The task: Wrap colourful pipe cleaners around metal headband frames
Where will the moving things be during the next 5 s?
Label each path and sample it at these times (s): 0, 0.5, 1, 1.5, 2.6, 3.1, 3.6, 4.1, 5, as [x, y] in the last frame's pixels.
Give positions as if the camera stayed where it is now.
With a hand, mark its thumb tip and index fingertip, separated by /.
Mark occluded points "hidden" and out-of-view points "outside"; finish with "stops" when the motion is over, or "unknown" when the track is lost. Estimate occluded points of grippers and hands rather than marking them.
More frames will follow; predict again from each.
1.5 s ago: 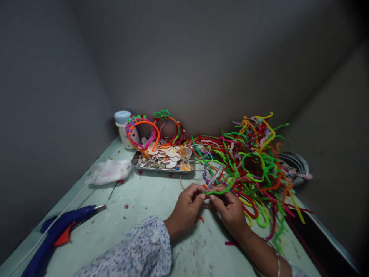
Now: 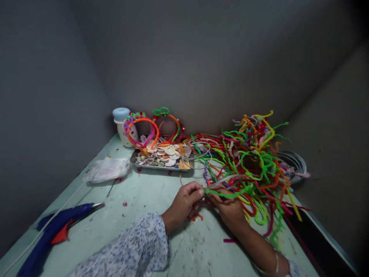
green pipe cleaner: [228, 196] [228, 198] [227, 204] [217, 189] [210, 183] [214, 180] [216, 181] [220, 185] [212, 178]
right hand: [207, 192]/[206, 195] [208, 192]/[207, 194] [207, 193]/[206, 195] [209, 194]/[208, 195] [210, 194]/[208, 193] [211, 194]/[208, 192] stops

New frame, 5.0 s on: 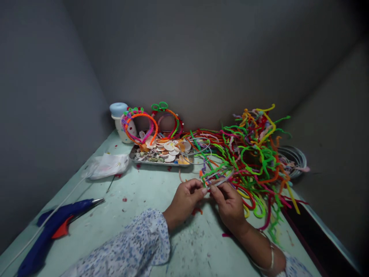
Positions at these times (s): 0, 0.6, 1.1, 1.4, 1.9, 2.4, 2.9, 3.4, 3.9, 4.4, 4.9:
silver metal headband frame: [220, 181] [221, 178] [221, 177] [222, 177] [221, 177] [221, 176] [221, 176] [219, 177] [217, 174] [212, 172] [210, 170]
left hand: [209, 189]/[204, 194] [207, 187]/[203, 193] [207, 188]/[202, 186] [206, 189]/[205, 187] [203, 188]/[204, 185] [203, 188]/[204, 188] [203, 188]/[205, 187] [203, 189]/[207, 188] [204, 189]/[206, 187] [202, 187]/[205, 183] [200, 185]/[203, 182]
right hand: [213, 187]/[211, 193] [213, 185]/[213, 193] [216, 183]/[214, 187] [216, 182]/[214, 187] [214, 183]/[213, 190] [213, 182]/[214, 190] [213, 182]/[212, 189] [213, 182]/[213, 190] [210, 184]/[205, 179] [207, 186]/[201, 183] [206, 185]/[202, 181]

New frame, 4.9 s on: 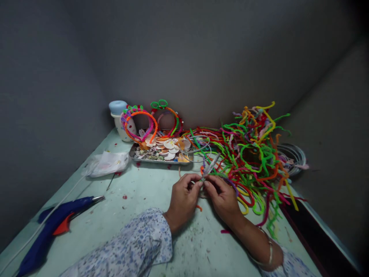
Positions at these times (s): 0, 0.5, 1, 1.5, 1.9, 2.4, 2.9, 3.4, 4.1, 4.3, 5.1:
green pipe cleaner: [210, 173] [213, 174] [216, 177] [218, 178] [220, 180] [221, 184] [221, 183] [221, 183] [221, 184] [220, 185] [220, 187]
silver metal headband frame: [210, 168] [207, 167] [206, 167] [206, 168] [209, 167] [210, 168] [210, 168] [210, 169] [215, 170] [218, 171] [219, 171]
left hand: [200, 182]/[202, 180] [202, 182]/[203, 180] [202, 181]/[202, 179] [200, 181]/[203, 181] [200, 182]/[203, 184] [202, 183]/[203, 186] [203, 184]/[204, 185] [203, 184]/[204, 186] [207, 184]/[207, 184] [203, 181]/[205, 180] [206, 182]/[203, 189]
right hand: [205, 182]/[202, 178] [208, 179]/[205, 182] [211, 179]/[209, 181] [210, 180]/[209, 182] [210, 182]/[208, 183] [206, 185]/[206, 184] [207, 184]/[206, 185] [207, 185]/[206, 186] [211, 185]/[209, 184] [209, 183]/[208, 183] [208, 186]/[205, 187]

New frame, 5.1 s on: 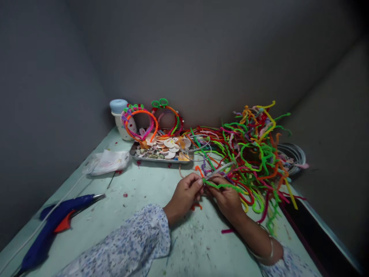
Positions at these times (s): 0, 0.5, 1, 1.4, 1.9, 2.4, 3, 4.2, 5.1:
green pipe cleaner: [220, 185] [220, 187] [216, 182] [216, 181] [206, 177] [205, 173] stops

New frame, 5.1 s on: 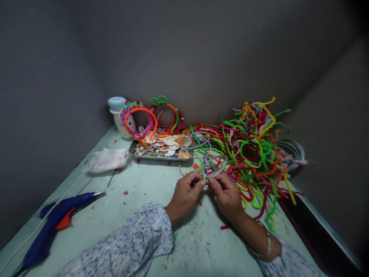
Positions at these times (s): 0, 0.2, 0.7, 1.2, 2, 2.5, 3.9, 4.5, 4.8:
green pipe cleaner: [202, 168] [202, 168] [204, 166] [204, 165] [205, 165] [206, 168] [206, 167] [210, 169] [210, 171]
left hand: [205, 181]/[204, 186] [205, 181]/[204, 186] [201, 178]/[201, 177] [201, 179]/[204, 179] [203, 179]/[205, 177] [206, 182]/[207, 179] stops
right hand: [210, 179]/[209, 185] [210, 179]/[208, 184] [216, 174]/[215, 178] [216, 173]/[214, 178] [217, 174]/[214, 178] stops

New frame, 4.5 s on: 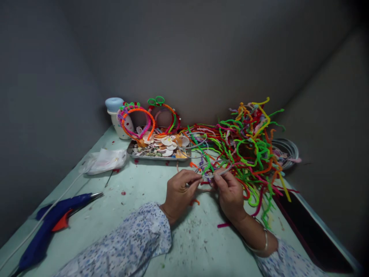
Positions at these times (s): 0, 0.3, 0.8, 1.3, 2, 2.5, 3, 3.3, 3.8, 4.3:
green pipe cleaner: [206, 168] [207, 170] [206, 170] [205, 173] [203, 176] [204, 174] [212, 177] [211, 188] [215, 194] [210, 198]
silver metal headband frame: [219, 173] [218, 173] [218, 171] [218, 170] [205, 160] [201, 157] [200, 156] [211, 166] [217, 167] [216, 169]
left hand: [200, 180]/[203, 179] [200, 181]/[203, 179] [201, 181]/[203, 181] [202, 180]/[204, 180] [195, 173]/[197, 175] [195, 170]/[193, 169] [197, 170]/[195, 169] [203, 176]/[201, 177] [208, 181]/[207, 182] [206, 181]/[205, 185]
right hand: [216, 175]/[213, 178] [215, 175]/[212, 178] [215, 175]/[211, 178] [214, 175]/[212, 179] [205, 179]/[201, 174] [203, 178]/[201, 169] [215, 172]/[211, 166] [212, 177]/[206, 172] [209, 176]/[208, 181] [208, 177]/[206, 178]

